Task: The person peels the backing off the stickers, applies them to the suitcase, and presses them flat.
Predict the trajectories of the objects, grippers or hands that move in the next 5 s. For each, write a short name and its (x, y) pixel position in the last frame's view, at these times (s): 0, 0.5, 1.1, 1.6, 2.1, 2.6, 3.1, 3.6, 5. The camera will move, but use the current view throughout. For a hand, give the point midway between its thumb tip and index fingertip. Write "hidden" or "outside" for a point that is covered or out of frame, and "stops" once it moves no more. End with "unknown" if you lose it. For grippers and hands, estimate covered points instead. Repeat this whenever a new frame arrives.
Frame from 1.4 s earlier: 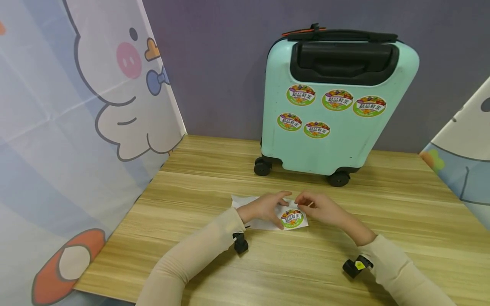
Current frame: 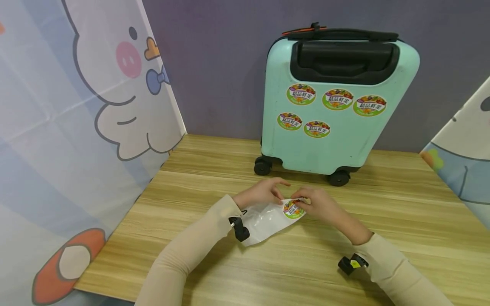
white backing sheet: (269, 219) (269, 221) (272, 220) (273, 219) (273, 218) (275, 216) (278, 213) (280, 205) (276, 198)
oval fruit sticker: (294, 209) (295, 206) (298, 202) (299, 203) (298, 202) (298, 202) (299, 200) (300, 199) (307, 194)
left hand: (288, 197) (288, 194) (290, 190) (289, 190) (288, 188) (288, 187) (285, 185) (284, 183) (272, 183)
right hand: (295, 206) (296, 203) (299, 197) (300, 198) (302, 199) (304, 199) (305, 200) (306, 200) (316, 193)

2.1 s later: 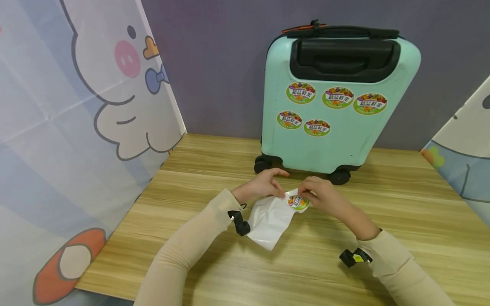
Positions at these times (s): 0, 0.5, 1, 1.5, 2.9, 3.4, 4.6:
white backing sheet: (273, 217) (275, 215) (278, 212) (280, 204) (276, 197) (276, 202) (275, 214)
oval fruit sticker: (298, 201) (299, 201) (299, 199) (300, 198) (307, 193) (309, 193) (309, 189)
left hand: (288, 187) (288, 186) (285, 184) (284, 182) (272, 182) (271, 182) (290, 185)
right hand: (303, 198) (305, 198) (306, 199) (306, 199) (316, 192) (318, 191) (320, 188)

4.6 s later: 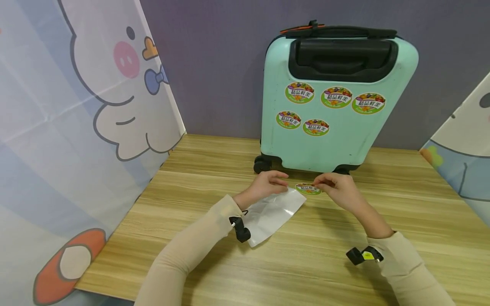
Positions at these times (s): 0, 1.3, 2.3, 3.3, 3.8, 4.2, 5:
oval fruit sticker: (308, 189) (306, 186) (311, 175) (317, 165) (321, 160) (325, 156) (334, 148)
left hand: (289, 185) (297, 185) (302, 174) (307, 164) (312, 160) (315, 157) (327, 149)
right hand: (319, 187) (318, 185) (324, 172) (330, 164) (336, 161) (341, 158) (350, 151)

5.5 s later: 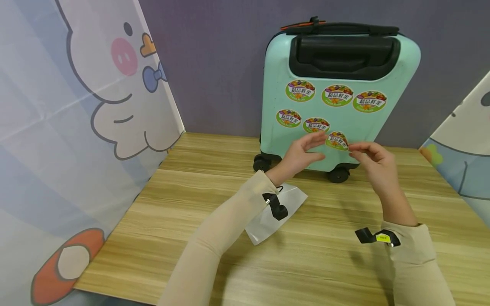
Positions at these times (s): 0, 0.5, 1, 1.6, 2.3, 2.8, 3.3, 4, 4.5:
oval fruit sticker: (337, 140) (343, 135) (347, 132) stops
left hand: (329, 142) (336, 137) (338, 134) (341, 136) stops
right hand: (356, 148) (361, 144) (368, 140) (369, 141) (365, 142) (364, 142) (364, 141) (375, 134) (363, 134)

